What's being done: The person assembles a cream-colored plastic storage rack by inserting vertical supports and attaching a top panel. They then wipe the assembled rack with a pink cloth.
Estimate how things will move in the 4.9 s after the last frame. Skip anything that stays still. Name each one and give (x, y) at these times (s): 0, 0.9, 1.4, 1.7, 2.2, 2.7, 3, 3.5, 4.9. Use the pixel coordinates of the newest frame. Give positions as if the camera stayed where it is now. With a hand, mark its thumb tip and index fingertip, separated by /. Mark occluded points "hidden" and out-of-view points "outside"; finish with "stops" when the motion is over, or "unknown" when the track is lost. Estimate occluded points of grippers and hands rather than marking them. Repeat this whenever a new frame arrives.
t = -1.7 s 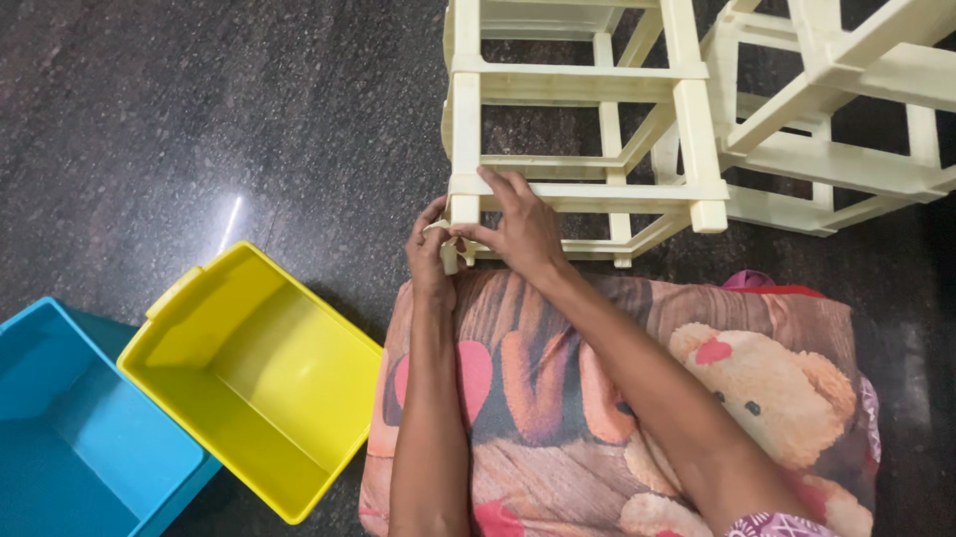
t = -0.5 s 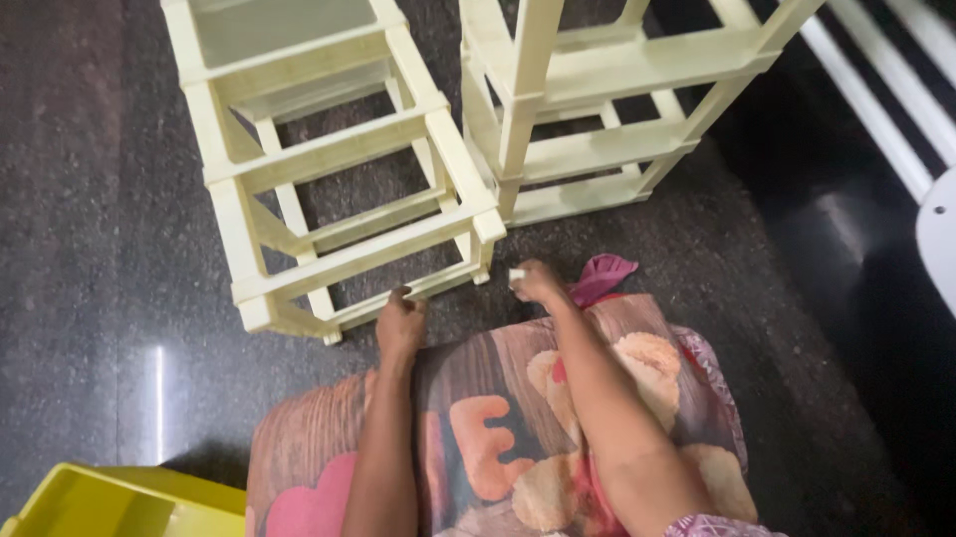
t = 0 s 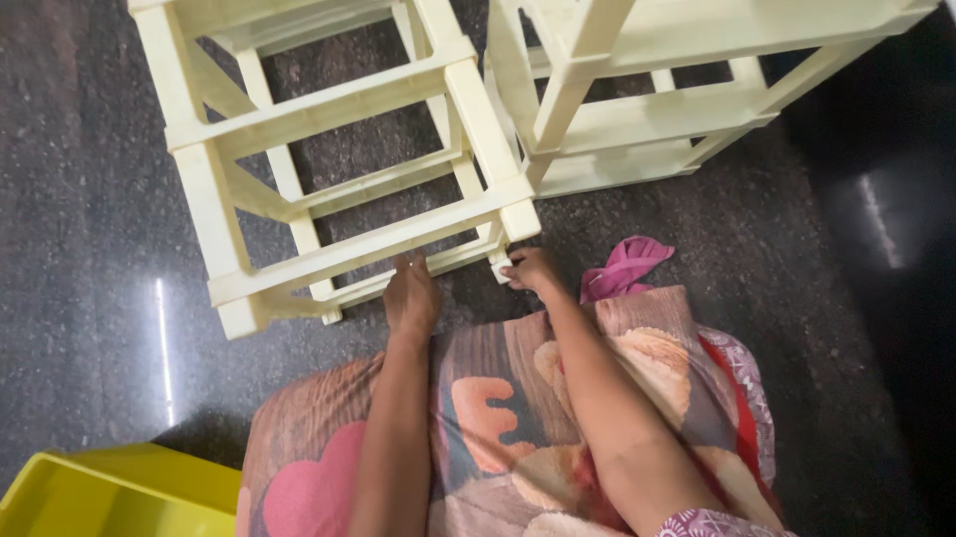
short cream plastic rack with white top: (336, 149) (334, 167) (330, 179) (292, 181) (288, 181) (335, 160) (334, 143) (334, 143) (436, 172)
small cream plastic foot cap: (502, 272) (506, 256) (506, 249) (480, 269) (475, 272) (484, 251) (487, 248) (487, 248) (538, 206)
small cream plastic foot cap: hidden hidden hidden hidden hidden (397, 293) (406, 283) (428, 270) hidden
left hand: (423, 276)/(420, 259) (432, 253)/(438, 250) (437, 252)/(436, 257) (442, 263)/(441, 262) (438, 270)/(440, 268) (395, 266)/(396, 265) (404, 267)/(411, 260) (311, 303)/(268, 306) (399, 313)/(390, 296)
right hand: (499, 269)/(504, 259) (505, 269)/(513, 240) (504, 269)/(513, 231) (481, 284)/(487, 253) (476, 284)/(481, 255) (471, 271)/(480, 249) (421, 299)/(410, 256) (435, 279)/(435, 251) (434, 309)/(434, 310)

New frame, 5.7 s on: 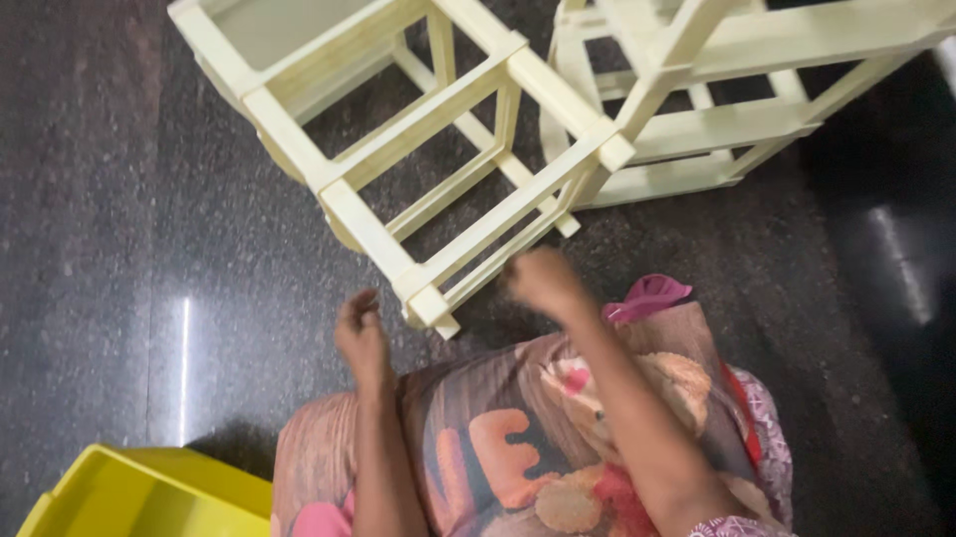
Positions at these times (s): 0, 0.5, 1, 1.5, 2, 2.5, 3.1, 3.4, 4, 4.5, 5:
short cream plastic rack with white top: (411, 142) (384, 170) (304, 132) (262, 177) (231, 185) (232, 154) (219, 176) (265, 314) stops
tall cream plastic rack: (724, 82) (724, 82) (724, 82) (724, 82) (778, 8) (738, 34) (682, 114) (607, 219) stops
small cream plastic foot cap: (568, 225) (555, 271) hidden hidden hidden hidden hidden hidden hidden hidden hidden
small cream plastic foot cap: (447, 327) (427, 381) hidden hidden hidden hidden hidden hidden hidden hidden hidden
yellow plastic drawer bin: (149, 497) (149, 497) (149, 497) (149, 497) (149, 497) (149, 497) (149, 497) outside outside stops
left hand: (375, 307)/(374, 290) (387, 302)/(366, 288) (324, 357)/(296, 340) (304, 346)/(273, 344) (293, 342)/(267, 349) (298, 324)/(272, 323) (271, 331)/(238, 326) (205, 429)/(173, 433) (224, 449)/(196, 431) (253, 532)/(247, 513) (261, 459)/(242, 425)
right hand: (508, 275)/(517, 270) (530, 175)/(551, 148) (484, 265)/(519, 237) (498, 291)/(509, 284) outside outside (583, 131)/(639, 62) (556, 263)/(559, 242) (514, 305)/(511, 289) (507, 368)/(511, 365) (488, 349)/(488, 342)

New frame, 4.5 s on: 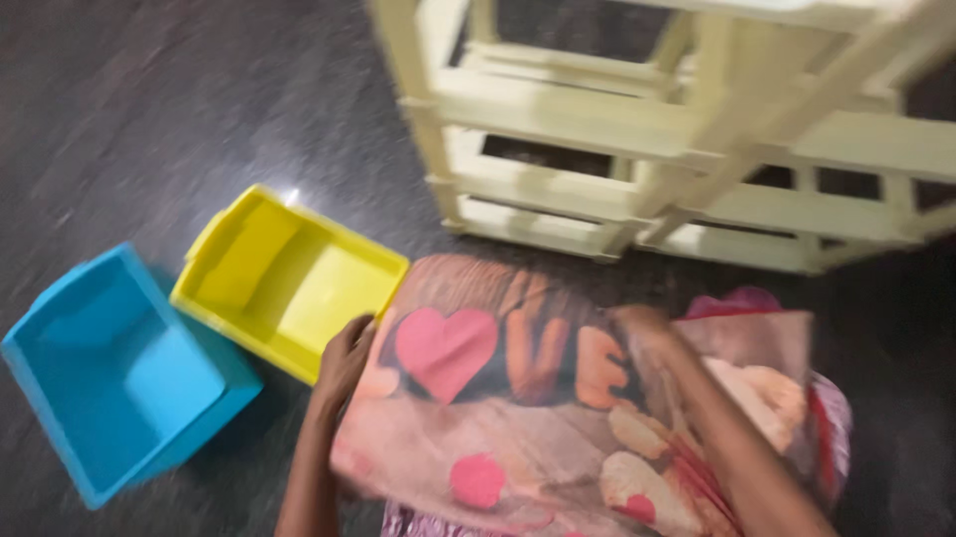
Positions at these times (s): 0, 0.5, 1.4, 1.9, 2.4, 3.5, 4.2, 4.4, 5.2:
short cream plastic rack with white top: (583, 112) (583, 112) (576, 18) (570, 19) (587, 6) outside outside outside outside
pink cloth: (732, 304) (732, 304) (537, 166) (573, 159) (512, 162) (742, 154) (548, 155) (614, 99) (599, 120)
left hand: (369, 330)/(365, 319) (407, 275)/(403, 246) (530, 228)/(528, 193) (551, 222)/(538, 184) (558, 225)/(549, 184) (541, 179)/(547, 176) (427, 114)/(419, 102) (428, 115)/(409, 100) (385, 69)/(373, 58)
right hand: (607, 319)/(609, 321) (587, 306)/(588, 301) (561, 194)/(555, 147) (571, 129)/(574, 103) (524, 140)/(524, 115) (780, 131)/(820, 91) (538, 211)/(537, 162) (572, 168)/(568, 121) (579, 169)/(567, 132)

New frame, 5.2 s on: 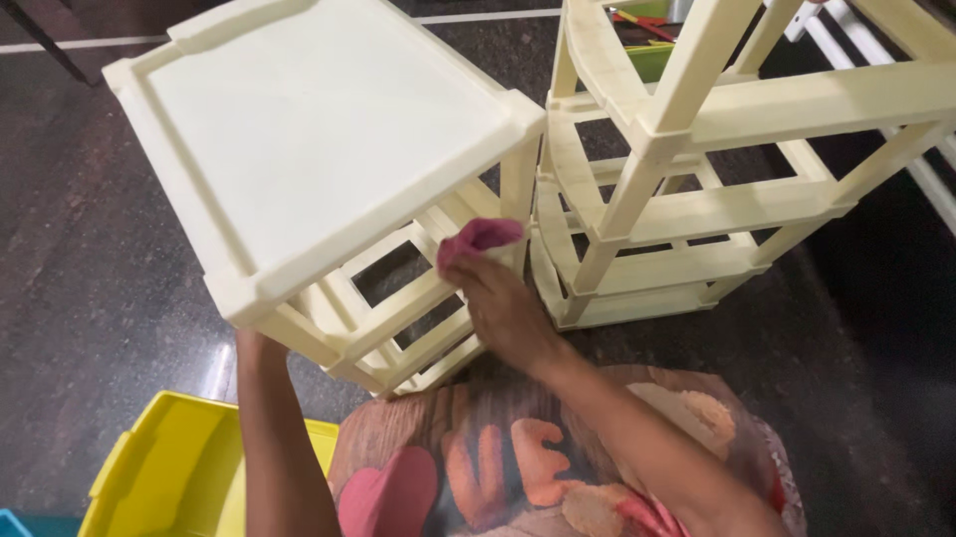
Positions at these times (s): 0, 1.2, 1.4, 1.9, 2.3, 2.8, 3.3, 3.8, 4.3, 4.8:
short cream plastic rack with white top: (344, 186) (283, 201) (262, 169) (293, 198) (290, 212) (279, 204) (287, 204) (291, 201) (268, 198) (250, 219)
pink cloth: (478, 242) (442, 247) (469, 209) (483, 230) (451, 224) (430, 265) (466, 262) (512, 179) (427, 320) (437, 249)
left hand: (260, 254)/(244, 244) (359, 307)/(324, 295) (409, 275)/(362, 246) (429, 320)/(418, 312) (382, 352)/(380, 345) (379, 353)/(377, 359) (375, 347)/(372, 346) (276, 330)/(270, 325) (186, 369)/(174, 364) (348, 342)/(345, 322)
right hand: (477, 291)/(454, 265) (449, 245)/(465, 224) (472, 211)/(491, 184) (477, 254)/(480, 205) (438, 229)/(436, 203) (433, 270)/(429, 244) (485, 235)/(472, 218) (503, 129)/(481, 139) (435, 318)/(428, 300) (430, 266)/(426, 241)

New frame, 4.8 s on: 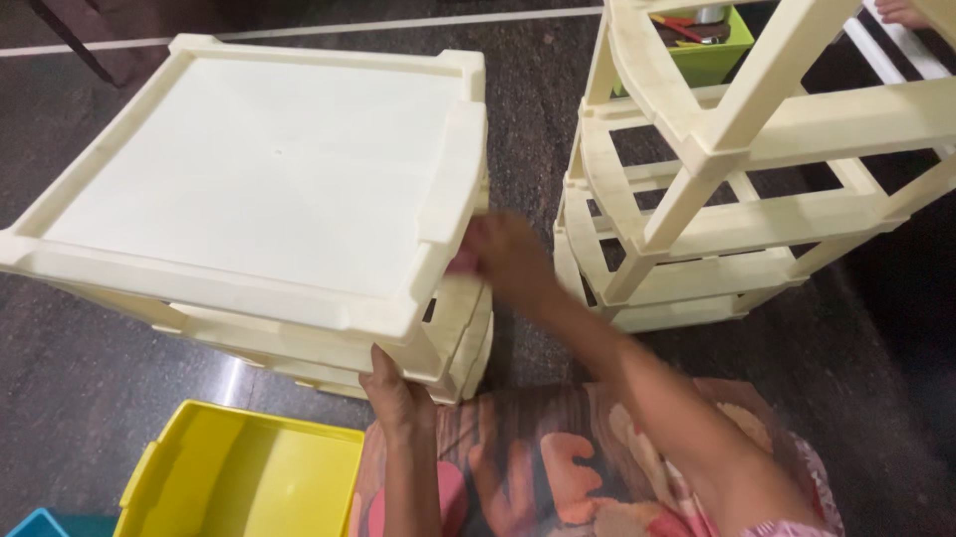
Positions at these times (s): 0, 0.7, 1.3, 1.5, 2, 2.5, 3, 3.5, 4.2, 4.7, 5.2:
short cream plastic rack with white top: (284, 224) (331, 227) (357, 216) (338, 222) (358, 206) (364, 202) (337, 214) (310, 224) (325, 206) (316, 208) (322, 228)
pink cloth: (466, 251) (485, 229) (484, 248) (510, 295) (474, 276) (499, 290) (562, 180) (526, 328) (460, 269) (402, 338) (534, 242)
left hand: (379, 343)/(376, 323) (368, 326)/(381, 318) (306, 303)/(298, 288) (350, 322)/(319, 313) (347, 327)/(324, 313) (345, 329)/(321, 314) (266, 341)/(256, 326) (392, 353)/(377, 336) (329, 301)/(318, 287) (389, 350)/(359, 330) (457, 292)/(440, 307)
right hand: (459, 267)/(455, 243) (478, 241)/(483, 226) (486, 239)/(490, 232) (488, 272)/(482, 248) (468, 280)/(473, 262) (448, 327)/(434, 299) (552, 176)/(545, 168) (512, 334)/(488, 300) (457, 278)/(455, 273) (396, 363)/(378, 334) (540, 251)/(537, 213)

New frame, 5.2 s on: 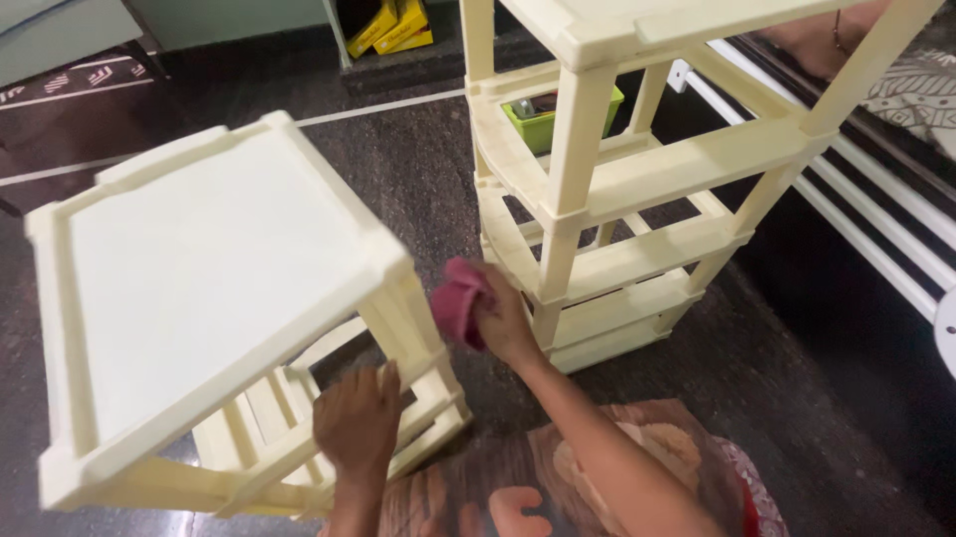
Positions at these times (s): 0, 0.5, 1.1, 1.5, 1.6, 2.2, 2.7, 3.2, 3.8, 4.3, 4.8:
short cream plastic rack with white top: (239, 321) (204, 332) (212, 319) (265, 290) (274, 291) (262, 302) (269, 305) (224, 310) (228, 302) (258, 289) (257, 301)
pink cloth: (460, 303) (367, 300) (452, 349) (338, 347) (266, 388) (451, 332) (484, 319) (437, 417) (335, 166) (442, 224) (418, 344)
left hand: (388, 364)/(373, 381) (318, 439)/(321, 440) (330, 418)/(332, 431) (379, 394)/(366, 399) (382, 391)/(367, 385) (429, 354)/(410, 325) (452, 359)/(405, 332) (370, 432)/(346, 388) (111, 423)/(93, 376) (116, 405)/(134, 331) (118, 407)/(125, 355)
right hand: (467, 310)/(458, 274) (367, 315)/(349, 302) (448, 342)/(441, 307) (227, 426)/(189, 394) (147, 494)/(122, 437) (455, 306)/(390, 284) (484, 293)/(470, 258) (449, 400)/(429, 370) (348, 137)/(334, 118) (438, 217)/(441, 193) (418, 353)/(424, 334)

